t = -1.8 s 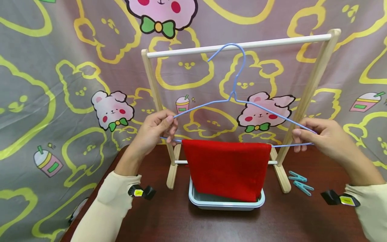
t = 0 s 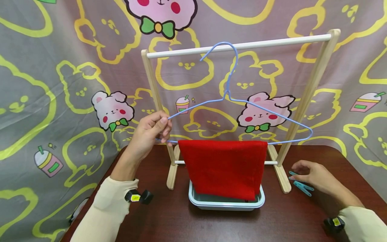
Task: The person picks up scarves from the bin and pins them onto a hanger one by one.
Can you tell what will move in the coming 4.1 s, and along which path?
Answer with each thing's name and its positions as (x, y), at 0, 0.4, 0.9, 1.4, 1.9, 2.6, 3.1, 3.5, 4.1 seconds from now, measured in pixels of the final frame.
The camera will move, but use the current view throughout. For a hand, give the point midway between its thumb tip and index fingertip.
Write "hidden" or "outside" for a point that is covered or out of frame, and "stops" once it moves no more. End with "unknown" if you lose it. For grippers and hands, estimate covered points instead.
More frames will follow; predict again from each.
blue wire hanger: (227, 98) (227, 98) (229, 98) (229, 98) (229, 97) (230, 96) (232, 95) stops
teal clothespin: (295, 175) (295, 175) (294, 174) (298, 167) (298, 162) (281, 156) (248, 144) (219, 140) (197, 132)
right hand: (291, 175) (291, 176) (290, 175) (295, 170) (295, 164) (280, 160) (246, 143) (219, 139) (198, 130)

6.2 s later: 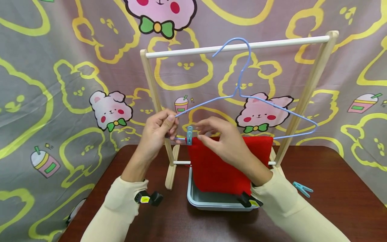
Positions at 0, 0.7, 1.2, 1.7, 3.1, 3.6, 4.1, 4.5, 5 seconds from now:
teal clothespin: (302, 189) (302, 189) (302, 189) (302, 189) (302, 189) (301, 188) (300, 183) (295, 175) (295, 161)
right hand: (196, 132) (236, 145) (272, 155) (292, 169) (306, 191) (308, 193) (308, 187) (304, 175) (300, 161)

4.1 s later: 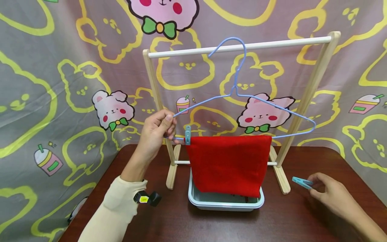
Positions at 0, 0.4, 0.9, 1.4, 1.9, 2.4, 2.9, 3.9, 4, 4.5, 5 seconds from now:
blue wire hanger: (233, 93) (234, 94) (233, 93) (234, 94) (234, 94) (235, 94) (236, 94) (240, 99) (241, 98) (237, 96) (235, 96)
teal clothespin: (302, 183) (298, 175) (299, 161) (293, 151) (284, 142) (282, 134) (279, 133) (277, 142) (278, 141) (273, 138) (271, 136)
right hand: (310, 187) (306, 176) (301, 161) (295, 150) (289, 142) (287, 134) (284, 133) (281, 140) (281, 141) (276, 136) (283, 130)

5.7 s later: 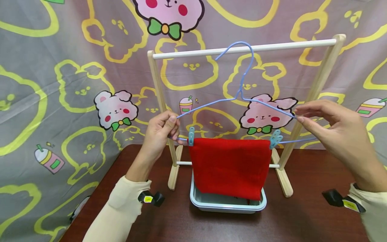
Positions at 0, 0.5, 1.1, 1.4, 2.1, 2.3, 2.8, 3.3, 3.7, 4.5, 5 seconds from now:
blue wire hanger: (239, 97) (240, 98) (240, 96) (239, 93) (249, 75) (249, 69) (250, 54) (256, 39) (246, 55) (229, 78) (222, 84)
red scarf: (230, 167) (231, 168) (231, 168) (232, 166) (235, 153) (236, 148) (235, 138) (235, 124) (232, 129) (223, 135) (217, 136)
teal clothespin: (191, 136) (191, 137) (191, 137) (190, 135) (195, 118) (196, 113) (197, 99) (200, 82) (199, 93) (193, 106) (189, 109)
teal clothespin: (276, 139) (276, 140) (276, 139) (277, 136) (283, 123) (283, 119) (282, 106) (282, 94) (273, 102) (256, 115) (249, 121)
left hand: (177, 121) (177, 121) (179, 121) (176, 119) (159, 122) (161, 122) (165, 124) stops
right hand: (297, 116) (287, 129) (292, 125) (294, 122) (303, 109) (304, 103) (302, 88) (304, 74) (292, 86) (269, 101) (262, 111)

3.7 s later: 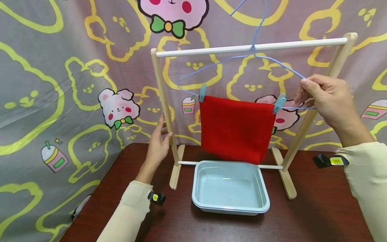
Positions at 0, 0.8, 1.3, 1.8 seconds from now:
blue wire hanger: (252, 54) (234, 77) (226, 84) (226, 85)
red scarf: (236, 130) (226, 136) (220, 137) (219, 136)
teal clothespin: (203, 93) (196, 106) stops
teal clothespin: (279, 104) (261, 116) (253, 122) (251, 125)
right hand: (299, 87) (275, 102) (267, 112) (265, 117)

